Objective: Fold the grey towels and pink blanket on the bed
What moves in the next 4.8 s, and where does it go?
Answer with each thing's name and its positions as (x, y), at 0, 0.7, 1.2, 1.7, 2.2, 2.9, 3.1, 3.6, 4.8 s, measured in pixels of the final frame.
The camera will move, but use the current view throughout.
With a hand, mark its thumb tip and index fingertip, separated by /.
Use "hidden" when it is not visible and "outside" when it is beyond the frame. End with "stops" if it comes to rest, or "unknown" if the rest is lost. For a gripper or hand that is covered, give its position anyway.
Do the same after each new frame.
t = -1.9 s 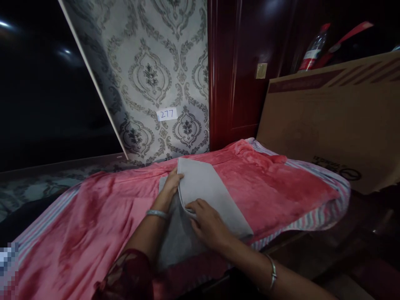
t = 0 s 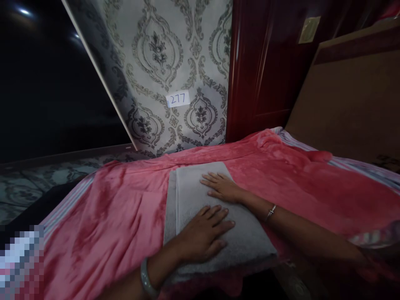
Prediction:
left hand: (225, 245)/(236, 225) (223, 242)/(231, 222) (202, 263)/(215, 235) (204, 264)/(215, 235) (202, 256)/(213, 232) (245, 258)/(259, 237) (244, 257)/(260, 236) (244, 256)/(254, 232) (195, 176)/(194, 168)
right hand: (206, 194)/(199, 182) (204, 173)/(201, 166) (183, 199)/(175, 191) (178, 176)/(174, 172) (186, 180)/(182, 170) (210, 177)/(205, 170) (211, 169)/(207, 165) (212, 167)/(210, 161) (196, 249)/(179, 232)

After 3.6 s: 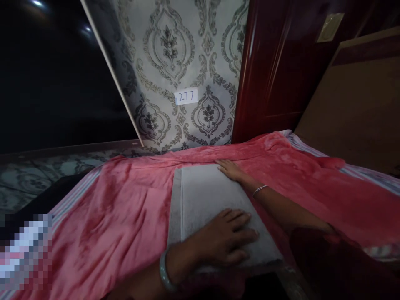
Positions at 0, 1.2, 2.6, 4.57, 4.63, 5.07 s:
grey towel: (216, 213) (216, 213) (217, 213) (237, 214) (228, 211) (217, 211)
left hand: (250, 259)/(261, 235) (201, 175)/(200, 167) (173, 186)/(176, 181) (167, 162)/(166, 157) (171, 165)/(170, 163) (178, 177)/(176, 175)
right hand: (218, 167)/(215, 161) (201, 247)/(184, 230) (194, 275)/(182, 247) (300, 171)/(290, 167) (277, 175)/(269, 173) (249, 183)/(247, 174)

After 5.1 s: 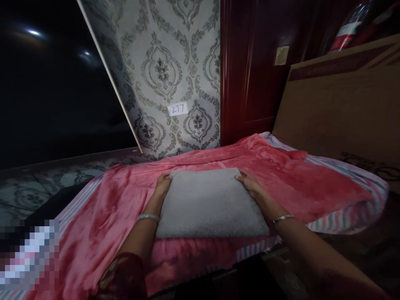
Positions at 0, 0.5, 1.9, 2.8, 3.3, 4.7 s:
left hand: (174, 177)/(173, 175) (177, 178)/(174, 173) (194, 185)/(187, 178) (182, 207)/(175, 194) (220, 182)/(219, 173) (177, 186)/(174, 188)
right hand: (234, 176)/(233, 170) (236, 176)/(237, 166) (217, 184)/(216, 175) (220, 198)/(216, 187) (222, 180)/(219, 172) (238, 180)/(235, 175)

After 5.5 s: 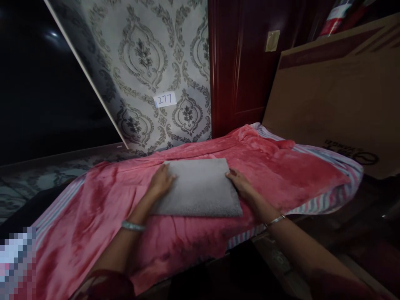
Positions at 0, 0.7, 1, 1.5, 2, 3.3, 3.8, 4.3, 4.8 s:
grey towel: (197, 187) (194, 188) (194, 188) (194, 188) (194, 190) (188, 210) (191, 209) (189, 207) (195, 196)
left hand: (174, 175)/(170, 164) (206, 200)/(206, 185) (201, 200)/(201, 184) (160, 183)/(158, 176) (159, 183)/(152, 176) (123, 213)/(127, 205) (161, 221)/(160, 213) (161, 218)/(160, 212) (155, 184)/(157, 180)
right hand: (225, 173)/(225, 169) (222, 183)/(225, 167) (202, 208)/(202, 188) (203, 208)/(202, 189) (229, 181)/(232, 171) (225, 177)/(222, 170) (195, 175)/(199, 177) (195, 177)/(190, 176) unknown

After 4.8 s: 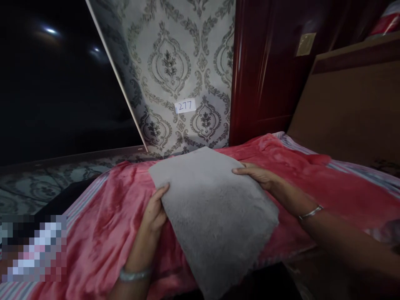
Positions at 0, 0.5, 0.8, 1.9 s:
grey towel: (212, 208) (218, 219) (219, 220) (219, 223)
left hand: (172, 190)/(174, 185) (188, 206)/(180, 192) (189, 208)/(179, 192) (188, 209)/(185, 199)

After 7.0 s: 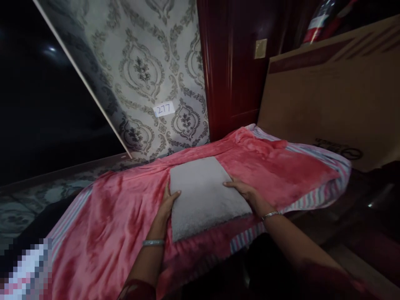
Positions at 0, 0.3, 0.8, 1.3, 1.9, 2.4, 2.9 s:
grey towel: (204, 196) (203, 201) outside hidden hidden hidden hidden
left hand: (181, 190)/(169, 180) (183, 186)/(174, 175) (329, 146)/(300, 118) outside outside unknown
right hand: (224, 186)/(218, 176) (235, 184)/(226, 169) outside unknown

